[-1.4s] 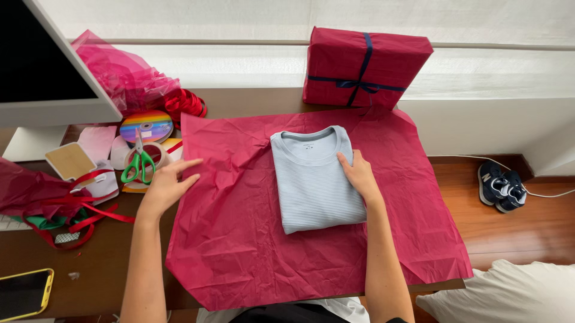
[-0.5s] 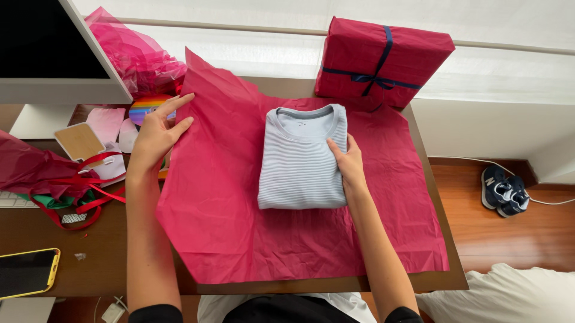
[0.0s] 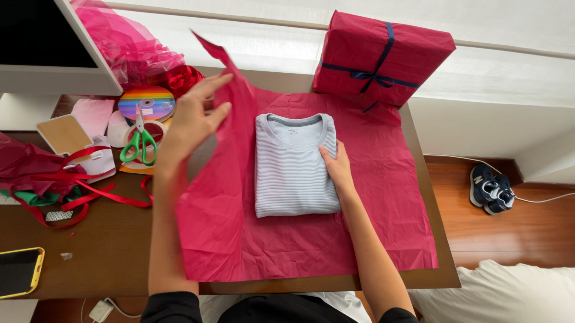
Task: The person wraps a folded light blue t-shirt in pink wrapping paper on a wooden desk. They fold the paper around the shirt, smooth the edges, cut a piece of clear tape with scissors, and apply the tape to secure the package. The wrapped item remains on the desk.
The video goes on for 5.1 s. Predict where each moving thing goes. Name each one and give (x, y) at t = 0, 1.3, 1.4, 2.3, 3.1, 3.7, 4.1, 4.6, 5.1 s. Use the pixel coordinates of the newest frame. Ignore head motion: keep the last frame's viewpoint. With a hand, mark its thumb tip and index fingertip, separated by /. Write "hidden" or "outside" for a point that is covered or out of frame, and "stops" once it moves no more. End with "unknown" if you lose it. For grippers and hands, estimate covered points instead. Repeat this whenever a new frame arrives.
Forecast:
pink wrapping paper sheet: (301, 224) (328, 186) (329, 186) (331, 184) (327, 185) (330, 189) (330, 184) stops
left hand: (229, 106)/(230, 72) (266, 146)/(255, 129) (266, 147)/(255, 129) (255, 148)/(252, 140) (254, 151)/(247, 138) (290, 168)/(285, 141) (294, 176)/(296, 153) stops
right hand: (322, 146)/(329, 139) (336, 145)/(338, 142) (337, 144)/(336, 144) (343, 144)/(341, 143) (341, 147)/(348, 142) (340, 152)/(343, 145) (340, 149)/(345, 141) (345, 162)/(353, 151) (349, 221)/(352, 206)

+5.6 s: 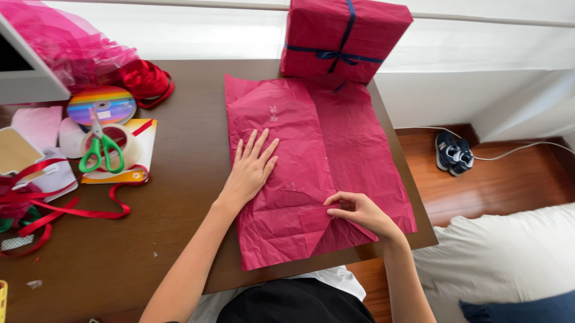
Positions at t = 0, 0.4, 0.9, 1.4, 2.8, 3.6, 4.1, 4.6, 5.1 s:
left hand: (275, 161)/(276, 139) (273, 160)/(275, 139) (274, 161)/(276, 140) (277, 161)/(278, 138) (238, 140)/(225, 122) (278, 162)/(272, 139) (276, 161)/(271, 138) (275, 161)/(270, 140) (266, 153)/(260, 137)
right hand: (329, 212)/(324, 207) (332, 226)/(328, 219) (337, 227)/(335, 225) (323, 141)/(328, 142) (315, 127)/(314, 122) (274, 146)/(280, 122) (274, 146)/(284, 121) (273, 147)/(283, 121) (277, 143)/(285, 121)

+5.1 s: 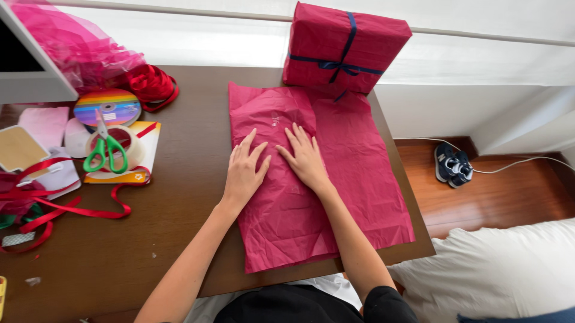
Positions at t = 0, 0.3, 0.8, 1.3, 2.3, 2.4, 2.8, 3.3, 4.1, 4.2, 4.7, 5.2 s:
pink wrapping paper sheet: (313, 174) (317, 174) (314, 177) (310, 176) (311, 177) (307, 176) (309, 176) (301, 174) (268, 164) stops
left hand: (269, 159)/(264, 143) (241, 141)/(239, 137) (271, 163)/(269, 151) (278, 168)/(277, 147) (291, 177)/(293, 158) (290, 176)/(292, 157) (305, 153)/(311, 141) (301, 131)/(293, 124) (228, 138)/(227, 133) (228, 139)/(228, 134) (224, 135)/(229, 131) (288, 173)/(286, 152)
right hand: (279, 150)/(288, 128) (316, 131)/(320, 129) (322, 134)/(326, 131) (357, 137)/(362, 132) (354, 153)/(363, 144) (366, 161)/(373, 152) (317, 190)/(327, 172) (318, 191)/(326, 171) (326, 169)/(327, 161) (329, 169)/(330, 163) stops

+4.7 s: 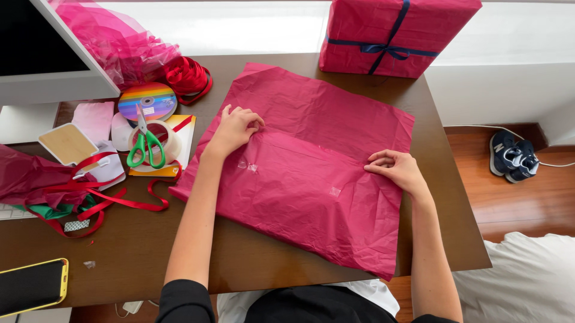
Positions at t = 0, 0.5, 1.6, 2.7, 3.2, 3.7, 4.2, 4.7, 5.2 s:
pink wrapping paper sheet: (304, 163) (300, 161) (300, 161) (297, 179) (289, 189) (284, 189) (280, 181) (286, 147) (291, 142)
left hand: (256, 129)/(260, 125) (320, 171)/(318, 148) (323, 172)/(317, 148) (251, 132)/(253, 127) (222, 133)/(220, 123) (275, 245)/(287, 196) (269, 226)/(290, 196) (295, 186)/(304, 155) (301, 184)/(307, 151)
right hand: (368, 167)/(370, 161) (367, 166)/(369, 160) (336, 83)/(347, 72) (323, 126)/(329, 122) (314, 170)/(306, 161) (301, 227)/(286, 210) (363, 209)/(365, 199) (401, 164)/(402, 159) (395, 166)/(403, 157)

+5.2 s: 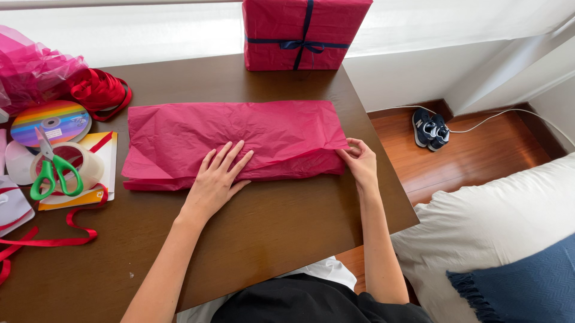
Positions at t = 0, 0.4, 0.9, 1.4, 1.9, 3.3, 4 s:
left hand: (251, 183)/(251, 150) (251, 183)/(253, 151) (252, 181)/(253, 150) (252, 181)/(253, 149) (249, 181)/(251, 148) (234, 167)/(234, 162) (234, 170)/(232, 167)
right hand: (337, 149)/(343, 140) (343, 150)/(346, 140) (342, 146)/(353, 131) (349, 145)/(350, 146) (349, 149)/(346, 143) (267, 164)/(258, 149) (257, 168)/(252, 155)

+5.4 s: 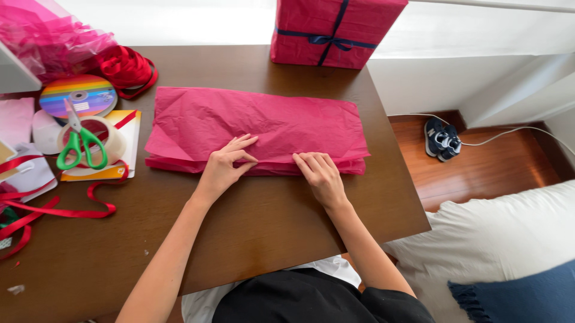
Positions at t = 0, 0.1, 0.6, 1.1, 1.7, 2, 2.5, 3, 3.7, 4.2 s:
left hand: (255, 164)/(255, 161) (254, 164)/(255, 161) (255, 165)/(257, 161) (256, 164)/(254, 160) (215, 153)/(224, 143) (164, 138)/(164, 135) (147, 138)/(149, 138) (152, 123)/(145, 119) (164, 142)/(150, 126) (147, 133)/(136, 114)
right hand: (305, 165)/(297, 153) (318, 167)/(311, 155) (346, 166)/(345, 158) (333, 163)/(327, 150) (255, 142)/(257, 119) (255, 142)/(257, 118) (258, 142)/(256, 120) (252, 151)/(253, 121) (252, 151)/(252, 121) (251, 157)/(253, 121)

